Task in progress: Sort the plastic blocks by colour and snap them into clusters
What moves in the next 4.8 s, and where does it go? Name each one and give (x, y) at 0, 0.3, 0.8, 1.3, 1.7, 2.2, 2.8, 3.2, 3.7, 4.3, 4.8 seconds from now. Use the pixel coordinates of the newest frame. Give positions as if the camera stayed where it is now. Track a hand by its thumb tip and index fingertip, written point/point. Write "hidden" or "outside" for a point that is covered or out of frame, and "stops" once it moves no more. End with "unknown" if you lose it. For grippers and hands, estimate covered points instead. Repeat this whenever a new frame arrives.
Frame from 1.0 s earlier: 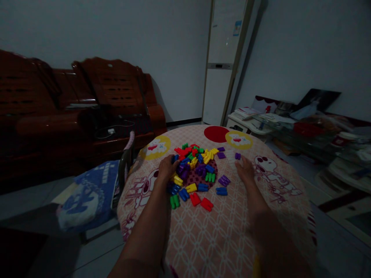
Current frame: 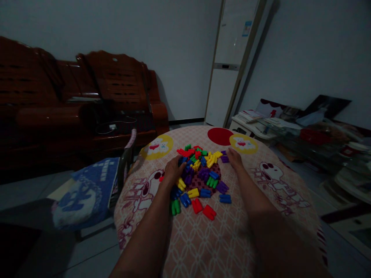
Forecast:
yellow plastic block: hidden hidden (207, 168) (213, 165) (234, 161) (235, 164) (233, 166) (232, 161) stops
yellow plastic block: hidden hidden hidden hidden (204, 160) (204, 160) (214, 157) (221, 164) (222, 163) (208, 159) (206, 160)
left hand: (184, 163)/(182, 156) (184, 163)/(182, 156) (182, 161)/(181, 153) (195, 158)/(197, 153) (196, 158)/(197, 154) (200, 159)/(199, 153) (211, 160)/(212, 155) (218, 168)/(219, 162) (218, 168)/(223, 160) (205, 158)/(209, 154) (204, 160)/(206, 156)
right hand: (223, 152)/(222, 149) (203, 154)/(199, 153) (216, 165)/(211, 161) (215, 166)/(214, 164) (235, 162)/(236, 163) (239, 165)/(233, 160) (235, 171)/(236, 169) (233, 166)/(235, 164) (224, 162)/(225, 165) (233, 164)/(233, 165) (234, 158)/(234, 161)

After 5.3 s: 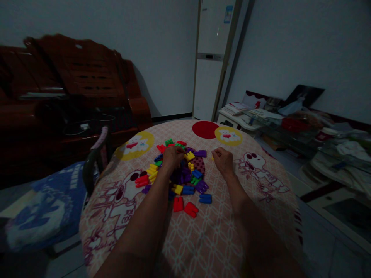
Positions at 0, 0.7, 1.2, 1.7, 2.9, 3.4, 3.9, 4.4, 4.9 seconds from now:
yellow plastic block: (190, 156) (199, 159) (195, 162) (224, 145) (219, 153) stops
yellow plastic block: hidden hidden hidden (190, 157) (191, 157) (202, 152) (215, 152) stops
left hand: (181, 155)/(184, 153) (193, 160)/(195, 155) (189, 162)/(193, 161) (191, 149)/(192, 147) (189, 159)/(191, 154) (200, 155)/(201, 149) (212, 152)/(214, 149) (189, 156)/(193, 149) (176, 163)/(177, 163)
right hand: (213, 152)/(212, 155) (199, 156)/(200, 160) (194, 165)/(196, 165) (224, 148)/(224, 150) (228, 150)/(225, 153) (225, 148)/(223, 148) (233, 154)/(231, 154) stops

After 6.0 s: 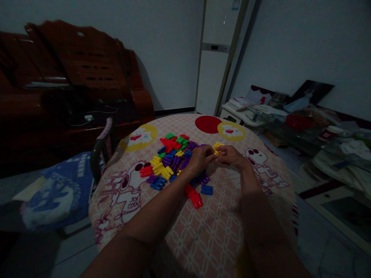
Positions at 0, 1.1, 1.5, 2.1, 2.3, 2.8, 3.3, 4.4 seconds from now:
yellow plastic block: (217, 152) (225, 151) (225, 151) (225, 151) (225, 151) (225, 151) (225, 151) hidden
yellow plastic block: (156, 161) (154, 162) (153, 157) (212, 155) (213, 155) (213, 158) (230, 150) (225, 154)
left hand: (215, 156)/(214, 156) (153, 158)/(153, 158) (158, 154)/(154, 154) (210, 155)/(212, 151) (209, 154)/(211, 150) (209, 154)/(211, 151) (196, 142)/(198, 139) (165, 155)/(166, 155)
right hand: (216, 161)/(214, 154) (225, 157)/(226, 146) (227, 152)/(230, 144) (215, 147)/(214, 153) (213, 153)/(212, 153) (213, 158)/(211, 154) (231, 149)/(234, 147) (220, 144)/(221, 141)

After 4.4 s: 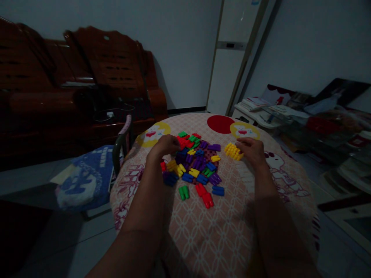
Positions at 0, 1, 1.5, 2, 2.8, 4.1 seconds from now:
yellow plastic block: (192, 152) (202, 155) (227, 150) (227, 151) hidden hidden
yellow plastic block: (172, 164) (174, 159) (192, 148) (201, 149) (216, 144) hidden
left hand: (178, 151)/(179, 151) (174, 155)/(176, 154) (191, 144)/(192, 144) (199, 146)/(200, 146) (213, 143)/(209, 146) (191, 146)/(192, 145)
right hand: (234, 144)/(234, 141) (206, 157)/(199, 153) (230, 150)/(227, 148) (228, 148)/(226, 148) (221, 143)/(220, 143) (221, 155)/(218, 153)

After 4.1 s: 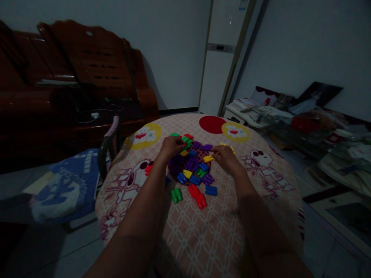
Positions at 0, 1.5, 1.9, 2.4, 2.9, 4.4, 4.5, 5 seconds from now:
yellow plastic block: (208, 158) (233, 158) (241, 150) (233, 150) hidden hidden hidden hidden
yellow plastic block: (184, 153) (187, 152) (190, 148) (193, 144) (210, 146) (228, 143) hidden hidden
left hand: (183, 147)/(184, 147) (186, 154)/(186, 150) (183, 151)/(184, 146) (194, 146)/(193, 144) (209, 150)/(209, 145) (190, 138)/(191, 134) (185, 135)/(186, 132) (174, 131)/(174, 128)
right hand: (213, 155)/(210, 154) (238, 157)/(233, 155) (245, 149)/(241, 146) (236, 148)/(232, 146) (224, 141)/(222, 142) (229, 143)/(223, 140) (220, 146)/(215, 144) (185, 177)/(183, 178)

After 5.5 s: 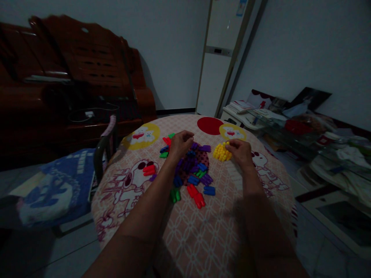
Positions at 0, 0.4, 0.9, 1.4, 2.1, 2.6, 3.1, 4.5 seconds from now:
yellow plastic block: (227, 144) (234, 155) (232, 155) stops
left hand: (192, 139)/(194, 137) (197, 144)/(199, 140) (196, 143)/(198, 140) (188, 139)/(189, 136) (182, 137)/(184, 134) (168, 140)/(169, 137) (178, 154)/(180, 149) (187, 144)/(188, 143)
right hand: (225, 147)/(225, 145) (235, 156)/(233, 153) (230, 159)/(227, 150) (233, 158)/(232, 150) (234, 157)/(230, 151) (237, 150)/(235, 146) unknown

